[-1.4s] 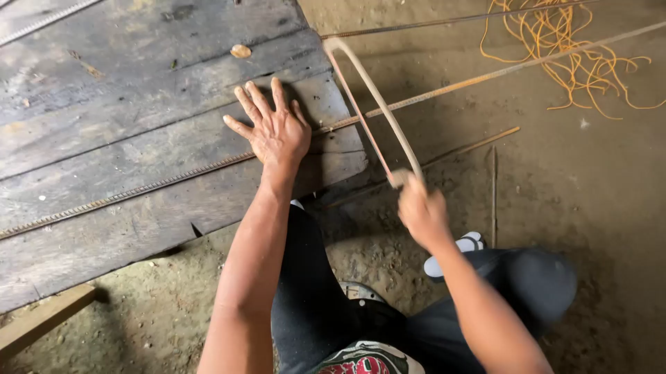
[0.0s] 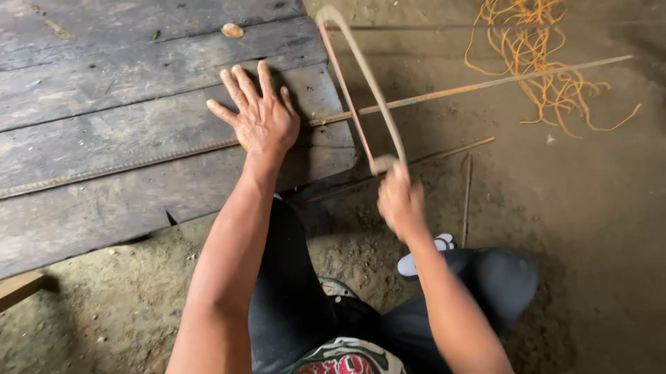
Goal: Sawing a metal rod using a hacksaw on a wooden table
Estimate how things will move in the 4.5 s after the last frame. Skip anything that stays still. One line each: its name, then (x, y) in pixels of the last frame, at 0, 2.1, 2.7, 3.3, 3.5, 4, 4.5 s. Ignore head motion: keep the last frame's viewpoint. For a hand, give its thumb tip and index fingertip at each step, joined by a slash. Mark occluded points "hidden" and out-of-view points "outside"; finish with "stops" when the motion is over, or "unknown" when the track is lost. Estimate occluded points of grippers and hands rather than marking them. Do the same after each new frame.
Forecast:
hacksaw with bent rebar frame: (379, 99) (382, 77) (381, 86) (373, 95) (372, 85) (380, 83) (389, 101)
right hand: (403, 173)/(402, 184) (403, 172)/(392, 174) (387, 153)/(377, 162) (382, 158)/(368, 177) (377, 164)/(372, 180) (388, 153)/(382, 177) (391, 150)/(367, 151)

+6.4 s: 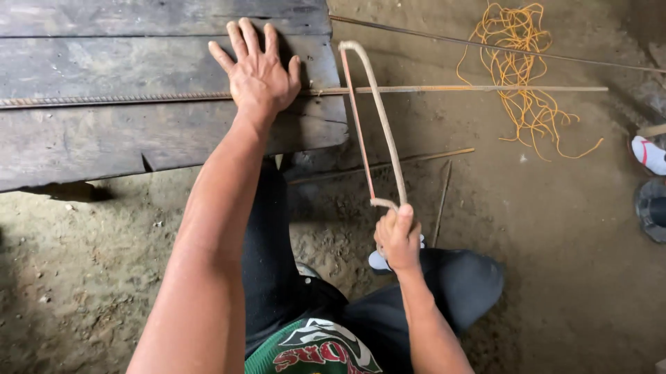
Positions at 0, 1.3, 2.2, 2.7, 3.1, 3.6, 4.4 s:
hacksaw with bent rebar frame: (386, 127) (367, 43) (391, 147) (390, 127) (374, 49) (378, 51) (360, 35)
left hand: (294, 55)/(264, 19) (289, 59)/(274, 32) (287, 57)/(274, 26) (285, 58)/(274, 27) (284, 58)/(274, 27) (286, 55)/(276, 22) (298, 63)/(282, 35)
right hand: (398, 215)/(394, 218) (372, 111)/(360, 132) (397, 235)/(404, 228) (411, 218)/(403, 209) (389, 115)/(374, 133) (391, 135)/(368, 146) (362, 110)/(349, 137)

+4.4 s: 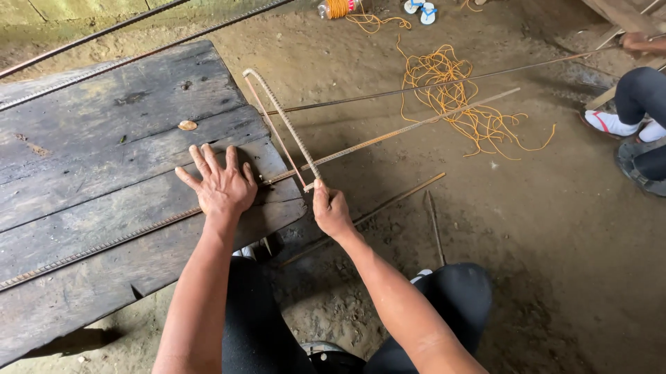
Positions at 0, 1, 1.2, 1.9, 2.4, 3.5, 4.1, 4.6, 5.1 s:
hacksaw with bent rebar frame: (291, 131) (295, 132) (294, 132) (293, 130) (294, 130) (293, 129) (293, 127) (302, 146) (319, 164)
left hand: (248, 168)/(231, 152) (256, 183)/(260, 159) (256, 186)/(263, 164) (275, 185)/(267, 166) (283, 183)/(254, 152) (266, 172)/(239, 154) (271, 168)/(241, 153) (266, 173)/(241, 154) (263, 175)/(240, 153)
right hand: (315, 185)/(313, 210) (315, 183)/(309, 207) (316, 182)/(311, 203) (314, 183)/(315, 199) (313, 183)/(310, 204) (313, 180)/(309, 204) (314, 180)/(313, 196) (318, 197)/(317, 213) (350, 222)/(336, 224)

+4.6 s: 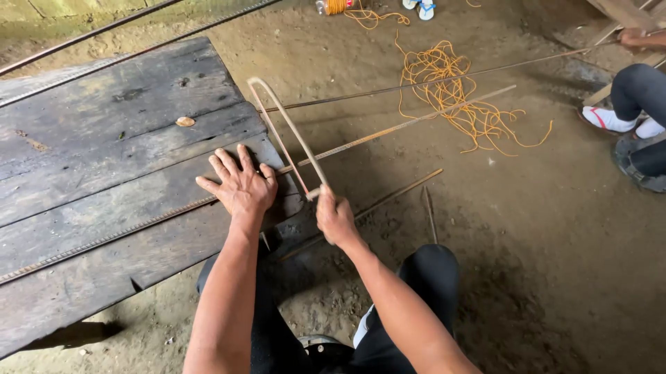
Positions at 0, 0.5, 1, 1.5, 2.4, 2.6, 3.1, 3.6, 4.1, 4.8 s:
hacksaw with bent rebar frame: (300, 139) (316, 157) (351, 200) (347, 200) (305, 118) (317, 139) (305, 118) (302, 116) (346, 173) (317, 133)
right hand: (315, 190)/(314, 205) (347, 215)/(333, 217) (388, 268)/(389, 282) (382, 267)/(382, 283) (350, 194)/(343, 196) (364, 210)/(347, 203) (344, 181)/(331, 175) (343, 186)/(341, 198) (391, 244)/(378, 242) (356, 210)/(350, 212)

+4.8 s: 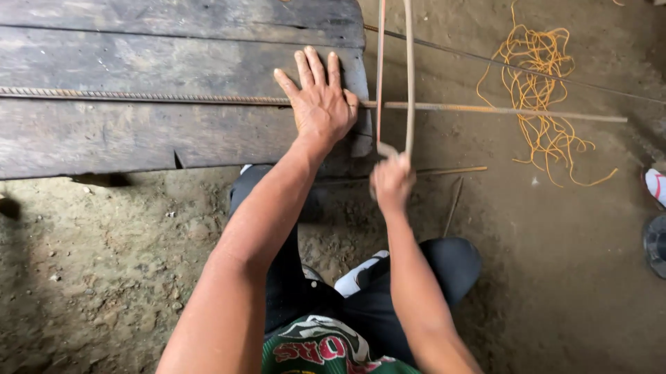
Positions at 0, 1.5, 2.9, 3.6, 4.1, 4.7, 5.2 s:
hacksaw with bent rebar frame: (411, 81) (402, 116) (408, 65) (413, 69) (412, 181) (416, 178) (405, 100)
left hand: (348, 97)/(333, 58) (350, 99)/(336, 60) (350, 99)/(336, 60) (309, 63)/(295, 42) (309, 63)/(281, 32) stops
right hand: (410, 180)/(402, 179) (404, 202)/(384, 192) (410, 149)/(406, 147) (425, 131)/(406, 161) (426, 268)/(419, 273) (424, 262)/(418, 277) (417, 188)/(407, 179)

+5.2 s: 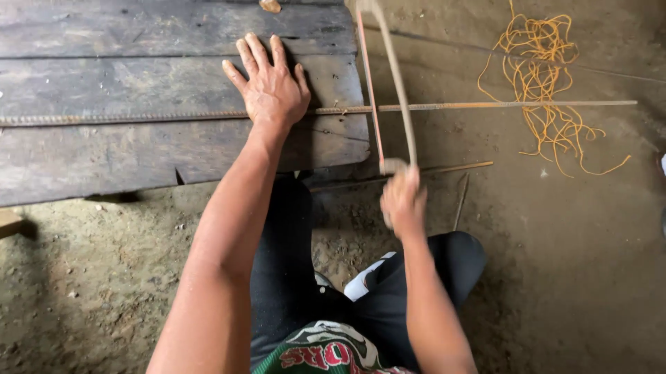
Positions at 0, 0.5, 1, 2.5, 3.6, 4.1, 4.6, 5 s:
hacksaw with bent rebar frame: (401, 93) (403, 51) (404, 75) (391, 56) (412, 61) (407, 55) (406, 56) (400, 56)
left hand: (299, 66)/(271, 34) (301, 65)/(273, 33) (302, 69)/(275, 34) (312, 74)/(294, 54) (308, 69)/(290, 53) (315, 73)/(289, 48) stops
right hand: (417, 182)/(407, 173) (410, 127)/(396, 156) (412, 173)/(409, 179) (397, 120)/(377, 146) (405, 123)/(389, 143) (400, 125)/(388, 156) (407, 123)/(384, 159) (407, 124)/(386, 152)

